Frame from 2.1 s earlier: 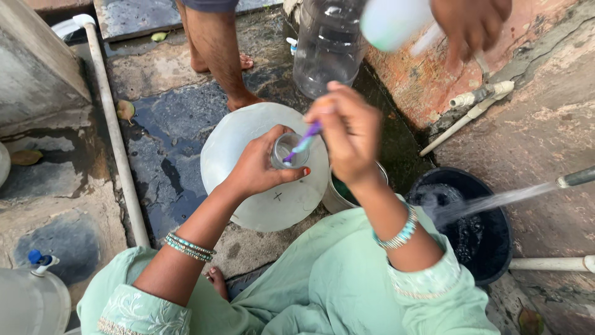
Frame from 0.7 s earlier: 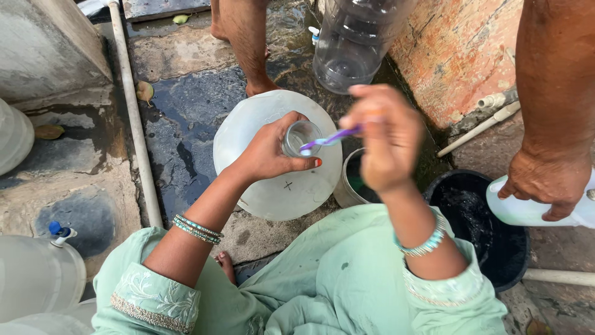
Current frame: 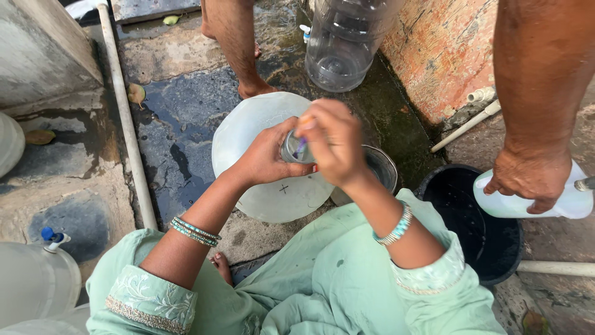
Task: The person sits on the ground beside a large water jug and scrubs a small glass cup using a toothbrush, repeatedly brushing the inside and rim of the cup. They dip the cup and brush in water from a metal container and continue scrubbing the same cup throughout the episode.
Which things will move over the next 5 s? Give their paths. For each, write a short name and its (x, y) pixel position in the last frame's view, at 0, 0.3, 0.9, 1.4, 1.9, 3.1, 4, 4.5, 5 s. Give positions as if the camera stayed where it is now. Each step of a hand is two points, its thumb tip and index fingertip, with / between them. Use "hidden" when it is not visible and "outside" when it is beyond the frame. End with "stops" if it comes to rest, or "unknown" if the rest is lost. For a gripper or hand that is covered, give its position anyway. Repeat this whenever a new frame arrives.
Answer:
purple and teal toothbrush: (302, 144) (290, 127) (291, 140) (306, 133) (300, 140) (322, 136) (295, 141) (299, 145) (311, 143)
left hand: (311, 170)/(308, 127) (305, 157)/(291, 117) (308, 174)/(310, 122) (310, 167)/(307, 132) (312, 165)/(312, 131) (301, 163)/(298, 137) (309, 164)/(306, 135) (316, 170)/(315, 132) (315, 170)/(313, 141)
right hand: (306, 120)/(305, 132) (284, 129)/(287, 132) (285, 129)/(286, 127) (312, 119)/(307, 123) (298, 130)/(298, 133) (344, 118)/(328, 126) (300, 122)/(295, 132) (304, 124)/(301, 136) (327, 123)/(316, 136)

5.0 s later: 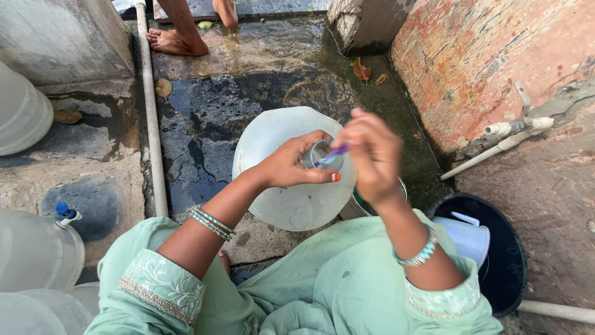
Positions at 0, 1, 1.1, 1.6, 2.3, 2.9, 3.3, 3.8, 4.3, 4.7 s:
purple and teal toothbrush: (337, 153) (359, 159) (368, 160) (365, 164) (362, 161) (355, 171) (359, 170) (324, 168) (329, 161) (332, 168)
left hand: (333, 180)/(332, 153) (332, 182)/(333, 153) (332, 183)/(334, 154) (329, 180)/(330, 153) (330, 181)/(330, 152) (330, 186)/(333, 155) (331, 188)/(332, 156) (332, 188)/(325, 136) (317, 191)/(322, 147) (336, 202)/(334, 152)
right hand: (355, 135)/(341, 147) (401, 140)/(375, 147) (420, 143)/(384, 149) (419, 156)/(383, 158) (414, 149)/(385, 153) (394, 166)/(367, 170) (405, 164)/(379, 168) (325, 151)/(326, 162) (337, 142)/(330, 154) (333, 152)/(333, 158)

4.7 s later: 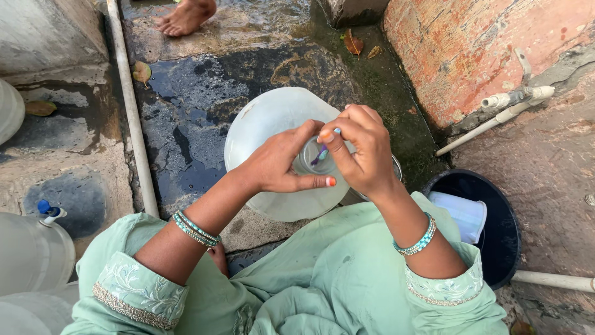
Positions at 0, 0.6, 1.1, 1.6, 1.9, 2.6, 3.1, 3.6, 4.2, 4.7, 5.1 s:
purple and teal toothbrush: (324, 150) (361, 143) (369, 142) (377, 139) (323, 148) (330, 146) (332, 149) (333, 152) (324, 153) (367, 158) (330, 150)
left hand: (330, 185)/(325, 132) (335, 170)/(326, 129) (328, 166)/(319, 126) (333, 167)/(323, 126) (339, 172)/(326, 137) (339, 174)/(332, 132) (333, 173)/(329, 136) (334, 170)/(324, 128) (331, 171)/(323, 128) (330, 170)/(320, 126) (325, 178)/(319, 134)
right hand: (323, 133)/(325, 139) (419, 120)/(392, 124) (432, 124)/(400, 131) (450, 117)/(414, 124) (334, 124)/(331, 138) (340, 119)/(334, 137) (325, 133)/(324, 149) (350, 136)/(342, 152) (339, 135)/(334, 152) (424, 160)/(388, 164) (348, 128)/(338, 146)

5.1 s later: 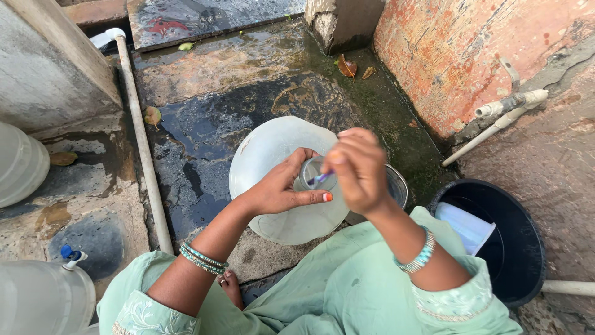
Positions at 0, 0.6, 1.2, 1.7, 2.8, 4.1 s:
purple and teal toothbrush: (324, 176) (304, 169) (302, 168) (313, 172) (329, 160) (323, 164)
left hand: (326, 201)/(317, 159) (321, 195)/(317, 161) (317, 199)/(318, 161) (316, 192)/(313, 153) (321, 181)/(317, 146) (331, 197)/(329, 158)
right hand: (338, 154)/(333, 171) (303, 147)/(306, 163) (303, 157)/(309, 173) (322, 153)/(320, 169) (356, 141)/(341, 153) (331, 140)/(325, 157)

